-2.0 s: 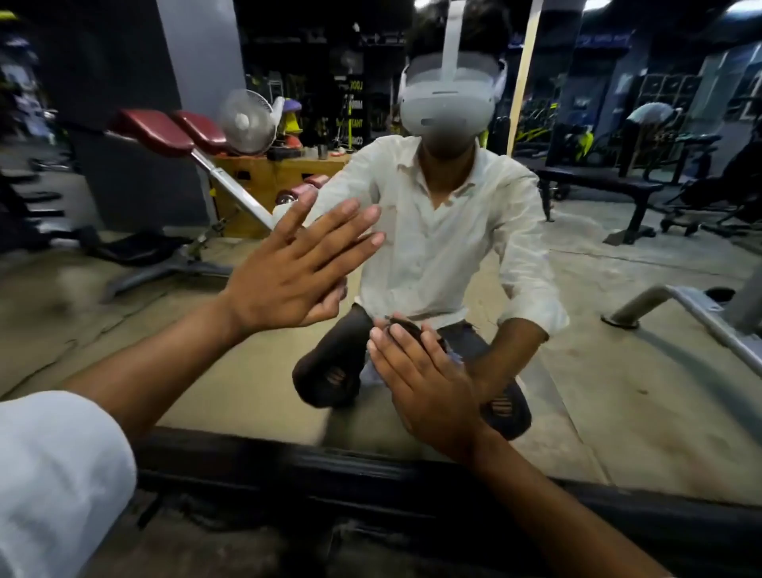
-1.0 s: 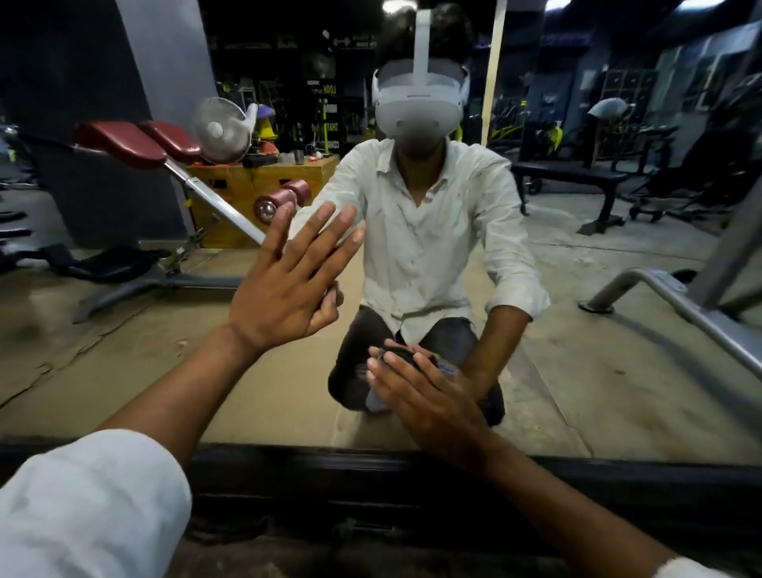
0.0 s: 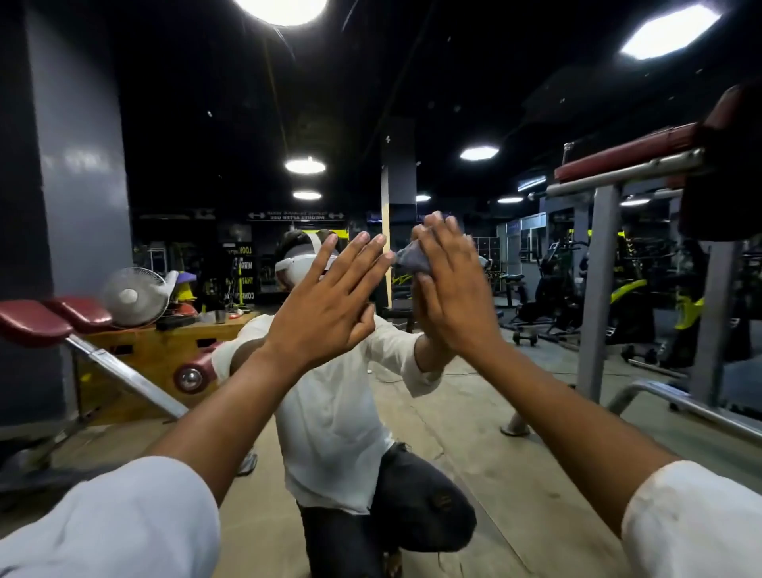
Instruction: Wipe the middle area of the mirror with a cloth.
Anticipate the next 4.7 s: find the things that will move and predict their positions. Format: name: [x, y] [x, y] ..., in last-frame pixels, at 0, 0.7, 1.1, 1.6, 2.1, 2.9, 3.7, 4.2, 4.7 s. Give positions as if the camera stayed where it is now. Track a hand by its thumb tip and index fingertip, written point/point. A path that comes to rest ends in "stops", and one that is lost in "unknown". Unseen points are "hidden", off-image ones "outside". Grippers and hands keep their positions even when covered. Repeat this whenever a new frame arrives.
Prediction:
small grey-blue cloth: [414, 259] [405, 504] [498, 448] [506, 249] [490, 272] [465, 508] [559, 265] [527, 424] [598, 416]
left hand: [372, 302]/[384, 247] [388, 431]/[413, 385] [394, 425]/[413, 383] [410, 278]/[415, 223] [420, 302]/[431, 251] [448, 425]/[473, 380] [481, 296]/[483, 246] [498, 360]/[507, 312] [511, 398]/[506, 350]
right hand: [425, 268]/[430, 225] [427, 501]/[404, 468] [499, 458]/[517, 416] [509, 257]/[535, 226] [492, 284]/[517, 249] [473, 515]/[468, 470] [564, 280]/[586, 243] [538, 423]/[529, 385] [605, 426]/[610, 383]

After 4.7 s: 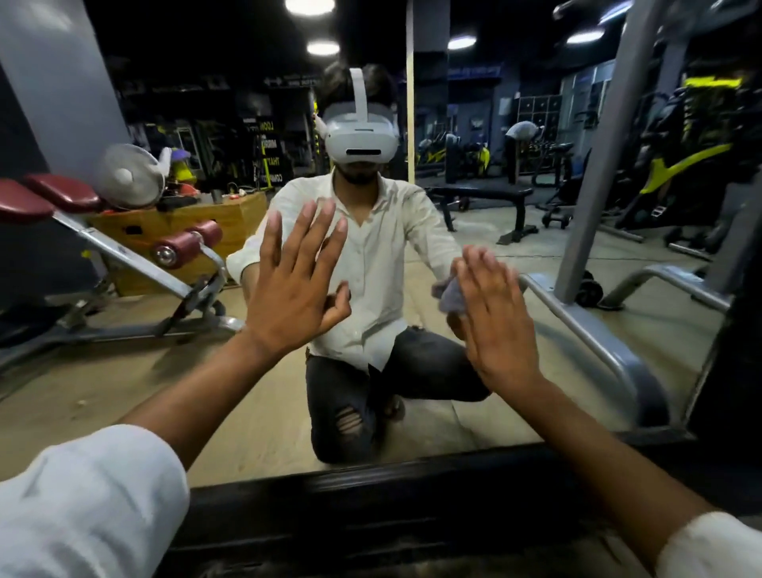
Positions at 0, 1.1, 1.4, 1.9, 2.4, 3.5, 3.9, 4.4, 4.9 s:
small grey-blue cloth: [454, 296] [425, 202] [433, 259] [530, 273] [565, 62] [516, 188] [496, 299] [522, 331] [565, 122]
left hand: [341, 272]/[331, 214] [412, 189]/[418, 114] [407, 198]/[417, 128] [400, 196]/[414, 127] [510, 52]/outside [524, 146]/[529, 80] [497, 252]/[502, 197] [484, 266]/[500, 212] [568, 66]/outside
right hand: [466, 307]/[470, 257] [432, 218]/[445, 163] [431, 272]/[454, 223] [532, 278]/[554, 242] [577, 85]/[616, 5] [518, 201]/[540, 147] [501, 308]/[514, 261] [532, 343]/[541, 297] [571, 138]/[603, 67]

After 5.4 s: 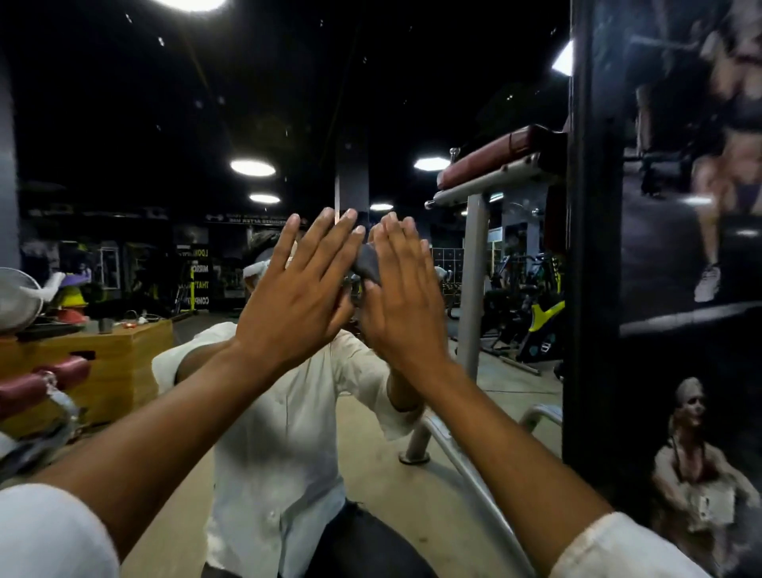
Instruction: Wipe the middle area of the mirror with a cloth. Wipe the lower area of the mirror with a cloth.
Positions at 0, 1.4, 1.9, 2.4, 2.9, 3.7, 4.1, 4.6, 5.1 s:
small grey-blue cloth: [368, 262] [533, 303] [441, 413] [450, 420] [458, 426] [481, 459] [468, 495] [523, 438] [522, 467]
left hand: [352, 282]/[353, 222] [433, 292]/[436, 234] [414, 368]/[426, 314] [415, 422]/[424, 373] [416, 473]/[428, 415] [423, 481]/[432, 421] [413, 511]/[436, 460] [417, 501]/[437, 458] [427, 516]/[450, 480]
right hand: [373, 278]/[390, 224] [540, 317]/[560, 283] [451, 421]/[459, 373] [387, 485]/[394, 440] [467, 443]/[490, 407] [483, 472]/[510, 437] [475, 507]/[490, 460] [524, 446]/[552, 414] [522, 479]/[547, 448]

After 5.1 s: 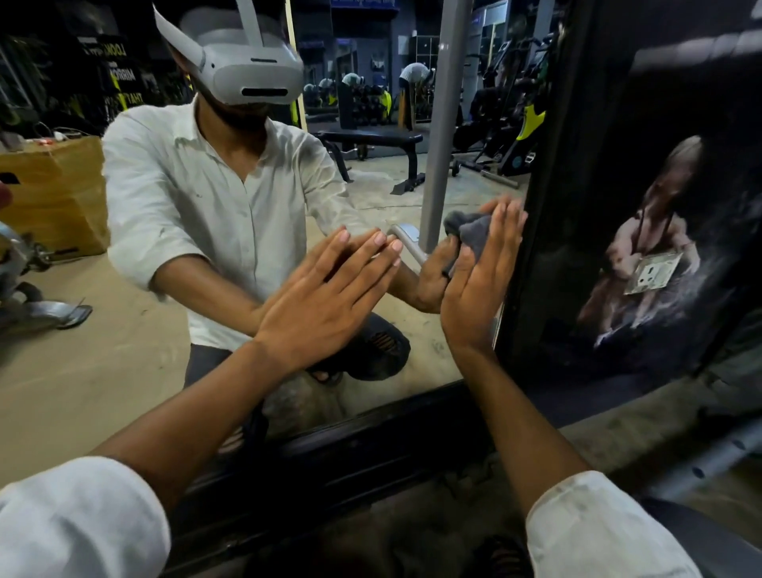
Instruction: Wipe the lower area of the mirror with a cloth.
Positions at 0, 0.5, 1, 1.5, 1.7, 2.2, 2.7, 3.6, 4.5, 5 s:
small grey-blue cloth: [474, 234] [458, 333] [450, 363] [434, 269] [402, 326] [389, 303] [356, 394] [237, 201] [259, 374] [173, 328]
left hand: [364, 285]/[387, 246] [370, 294]/[389, 247] [388, 311]/[388, 250] [361, 321]/[368, 265] [326, 361]/[337, 302] [304, 359]/[323, 295] [278, 382]/[277, 303] [147, 336]/[137, 231] [188, 416]/[174, 326] [120, 388]/[68, 300]
right hand: [473, 245]/[507, 211] [456, 344]/[482, 315] [467, 363]/[462, 334] [436, 276]/[446, 227] [412, 314]/[396, 290] [409, 288]/[381, 265] [364, 426]/[331, 427] [278, 203]/[240, 136] [271, 350]/[228, 329] [210, 314]/[163, 277]

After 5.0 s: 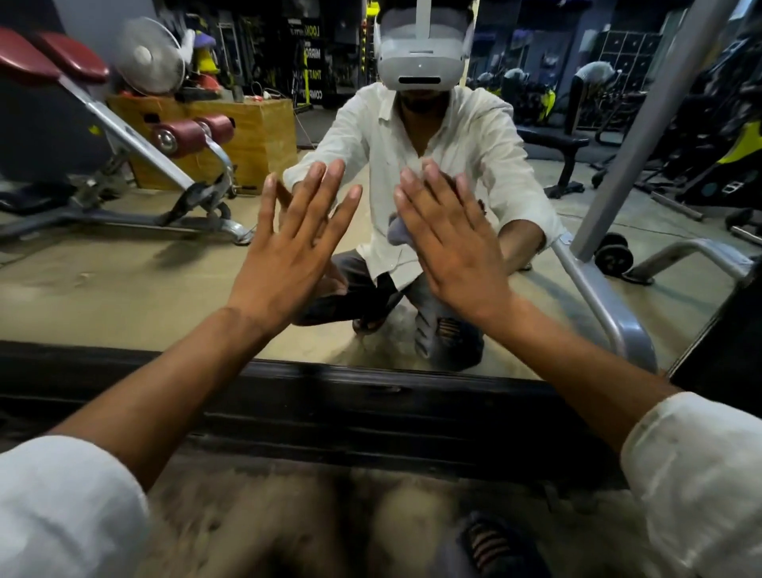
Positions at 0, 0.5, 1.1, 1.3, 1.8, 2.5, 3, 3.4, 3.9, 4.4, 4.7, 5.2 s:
small grey-blue cloth: [401, 231] [419, 324] [353, 190] [343, 274] [337, 313] [284, 296] [242, 219] [233, 187] [228, 333] [125, 192] [94, 201] [174, 327]
left hand: [336, 274]/[345, 184] [334, 277]/[349, 186] [272, 278]/[254, 166] [267, 312]/[259, 216] [248, 285]/[254, 215] [201, 278]/[180, 169] [182, 262]/[170, 166] unknown
right hand: [429, 229]/[415, 182] [426, 352]/[396, 325] [387, 196]/[357, 139] [354, 301]/[320, 275] [361, 307]/[327, 280] [293, 322]/[256, 295] [275, 230]/[233, 178] [223, 234]/[191, 187] [221, 368]/[189, 344] [152, 216]/[95, 168] [124, 223]/[69, 173] [174, 359]/[138, 344]

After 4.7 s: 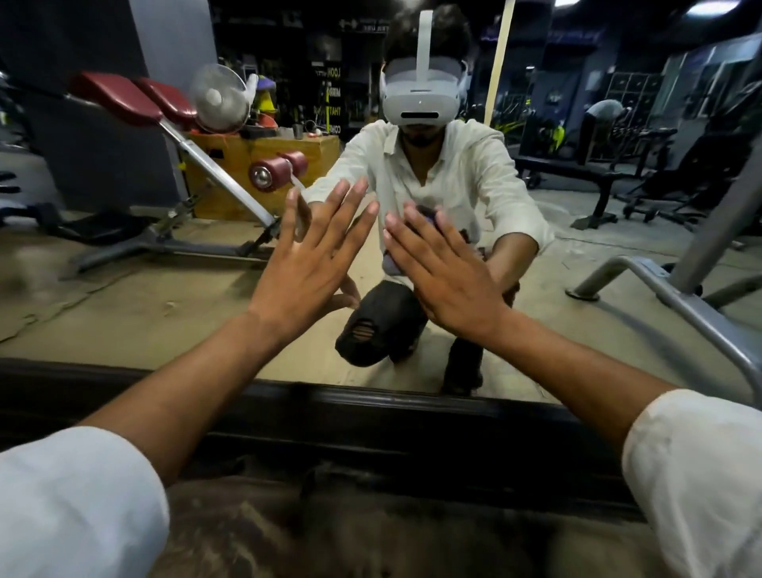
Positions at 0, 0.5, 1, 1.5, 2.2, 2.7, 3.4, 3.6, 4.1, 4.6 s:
small grey-blue cloth: [402, 248] [405, 365] [368, 243] [341, 336] [304, 329] [235, 229] [252, 356] [203, 292] [158, 240] [188, 349]
left hand: [355, 298]/[365, 202] [339, 326]/[353, 251] [299, 305]/[297, 203] [281, 332]/[283, 257] [253, 321]/[267, 259] [214, 297]/[205, 211] [179, 325]/[171, 252] [137, 297]/[102, 209] [98, 284]/[47, 193] [82, 318]/[64, 239]
right hand: [419, 268]/[395, 223] [405, 397]/[374, 382] [387, 257]/[351, 225] [329, 375]/[302, 348] [301, 355]/[279, 333] [262, 229]/[239, 187] [241, 389]/[223, 370] [214, 292]/[199, 260] [165, 274]/[128, 241] [180, 380]/[149, 359]

